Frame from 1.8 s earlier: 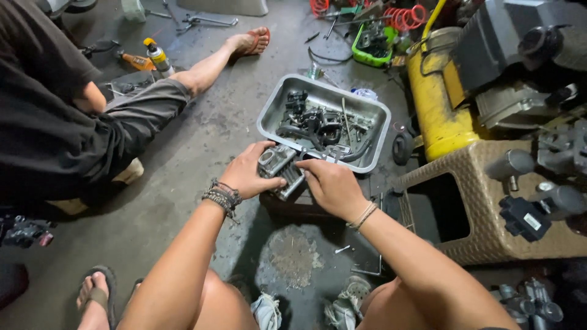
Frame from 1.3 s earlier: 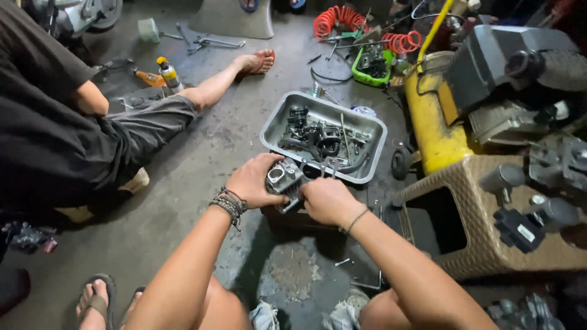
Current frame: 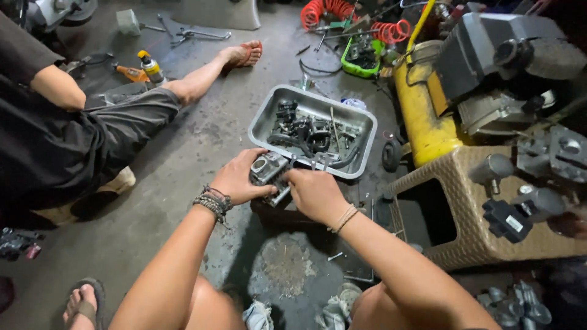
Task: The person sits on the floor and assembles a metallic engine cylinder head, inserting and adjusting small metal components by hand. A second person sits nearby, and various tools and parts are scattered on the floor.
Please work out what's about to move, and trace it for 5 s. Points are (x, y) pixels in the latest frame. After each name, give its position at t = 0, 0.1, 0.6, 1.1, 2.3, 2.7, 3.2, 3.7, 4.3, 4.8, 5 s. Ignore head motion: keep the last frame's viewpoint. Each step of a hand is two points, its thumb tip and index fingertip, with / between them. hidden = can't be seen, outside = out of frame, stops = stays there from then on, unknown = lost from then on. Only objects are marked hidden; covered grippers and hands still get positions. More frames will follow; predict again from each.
right hand: (292, 184)/(287, 182) (294, 196)/(294, 194) (313, 189)/(305, 184) (309, 211)/(313, 209) (294, 184)/(283, 174) (297, 198)/(294, 199) (315, 191)/(308, 188) (290, 191)/(281, 184) (307, 193)/(294, 185) (317, 213)/(321, 216) (303, 191)/(295, 188)

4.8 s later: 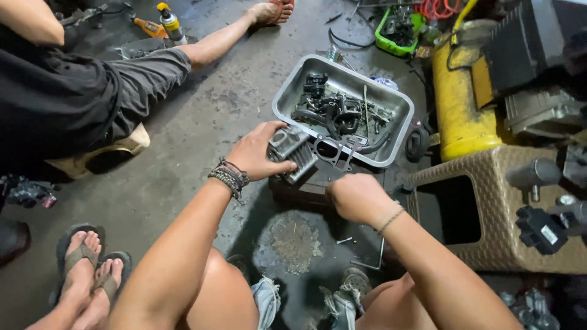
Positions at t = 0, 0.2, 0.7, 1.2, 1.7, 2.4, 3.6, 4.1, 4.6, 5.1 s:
left hand: (294, 167)/(286, 127) (296, 178)/(291, 131) (293, 171)/(285, 128) (294, 178)/(290, 130) (295, 176)/(287, 128) (294, 165)/(283, 129) (301, 180)/(294, 135) (299, 155)/(290, 132) stops
right hand: (337, 198)/(340, 201) (326, 175)/(319, 170) (326, 214)/(334, 214) (312, 181)/(308, 178) (325, 179)/(318, 175) (306, 164)/(296, 156) (329, 193)/(328, 193) (312, 172)/(302, 161) (315, 192)/(309, 189) (328, 185)/(320, 178)

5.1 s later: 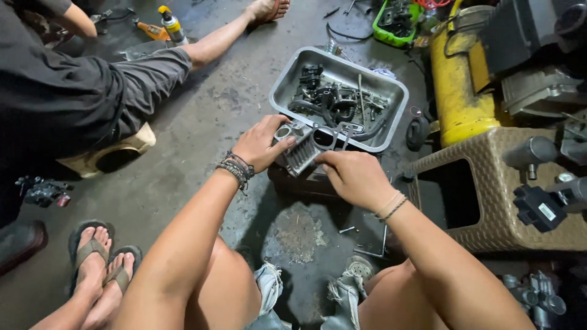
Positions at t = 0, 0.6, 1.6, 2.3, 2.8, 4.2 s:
left hand: (294, 139)/(289, 123) (303, 151)/(296, 126) (293, 139)/(288, 122) stops
right hand: (326, 168)/(319, 162) (313, 181)/(320, 182) (323, 177)/(318, 174) (331, 159)/(332, 156) (333, 164)/(335, 163) (322, 148)/(316, 141)

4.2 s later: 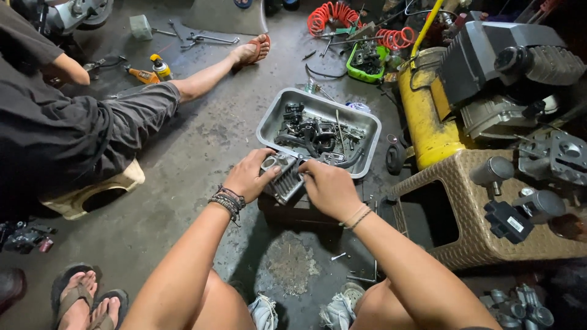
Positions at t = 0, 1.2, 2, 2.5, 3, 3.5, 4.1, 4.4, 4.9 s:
finned metal cylinder head: (283, 176) (284, 177) (283, 177) (287, 181) (287, 181) (293, 182) (307, 190) (307, 181) (298, 179)
thin metal hand tool: hidden hidden hidden (298, 168) (322, 164) (353, 158) (315, 151) (316, 148) (313, 152)
left hand: (280, 169)/(275, 153) (280, 168)/(276, 153) (278, 167)/(276, 154) (282, 170)/(278, 156) (280, 168)/(274, 156) (271, 162)/(278, 163) (301, 161)/(295, 167) (322, 212)/(288, 157) (303, 197)/(288, 151)
right hand: (307, 178)/(301, 172) (313, 182)/(309, 176) (305, 186)/(302, 180) (308, 176)/(301, 172) (326, 187)/(326, 185) (349, 162)/(345, 147) (315, 150)/(308, 141) (317, 147)/(311, 140) (318, 155)/(313, 148)

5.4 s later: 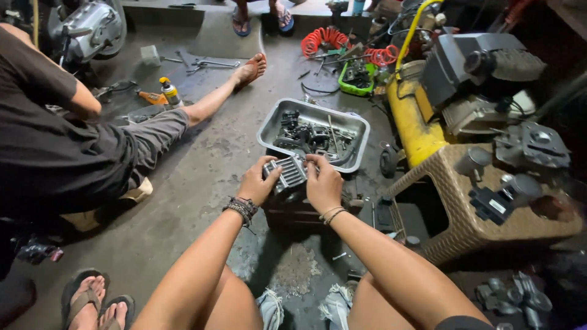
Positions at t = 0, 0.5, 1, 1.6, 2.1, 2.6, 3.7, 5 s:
finned metal cylinder head: (286, 173) (294, 177) (295, 173) (299, 175) (302, 179) stops
thin metal hand tool: (309, 163) (329, 165) (316, 162) (324, 162) (322, 165) (319, 161) (317, 159) hidden
left hand: (282, 168)/(278, 159) (295, 199)/(281, 164) (299, 195)/(284, 159) (302, 196)/(288, 161) (304, 198)/(290, 164) (303, 197)/(290, 163) (308, 194)/(291, 162) (309, 197)/(293, 164)
right hand: (310, 164)/(306, 158) (330, 168)/(321, 161) (306, 164)/(306, 159) (320, 165)/(320, 163) (322, 167)/(322, 162) (322, 165)/(320, 160) (320, 163)/(316, 157) (342, 154)/(339, 150)

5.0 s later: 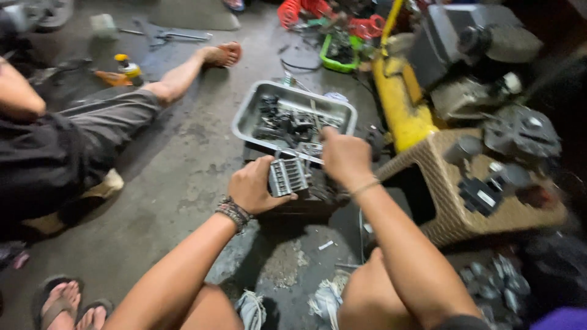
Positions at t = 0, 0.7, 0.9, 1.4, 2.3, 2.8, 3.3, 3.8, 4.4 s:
finned metal cylinder head: (287, 176) (281, 177) (275, 175) (280, 175) (271, 173) stops
thin metal hand tool: hidden (318, 149) hidden hidden hidden (333, 158) hidden hidden hidden
left hand: (294, 197)/(275, 162) (288, 196)/(265, 162) (284, 197)/(261, 163) (288, 195)/(266, 161) (277, 195)/(258, 158) (276, 196)/(256, 159) (277, 202)/(259, 162) (275, 198)/(261, 160) (274, 195)/(261, 158)
right hand: (328, 149)/(325, 143) (317, 157)/(315, 146) (289, 167)/(287, 162) (300, 165)/(299, 166) (295, 178)/(289, 175) (334, 163)/(332, 160) (293, 177)/(284, 174) (297, 168)/(294, 168) (296, 172)/(294, 170)

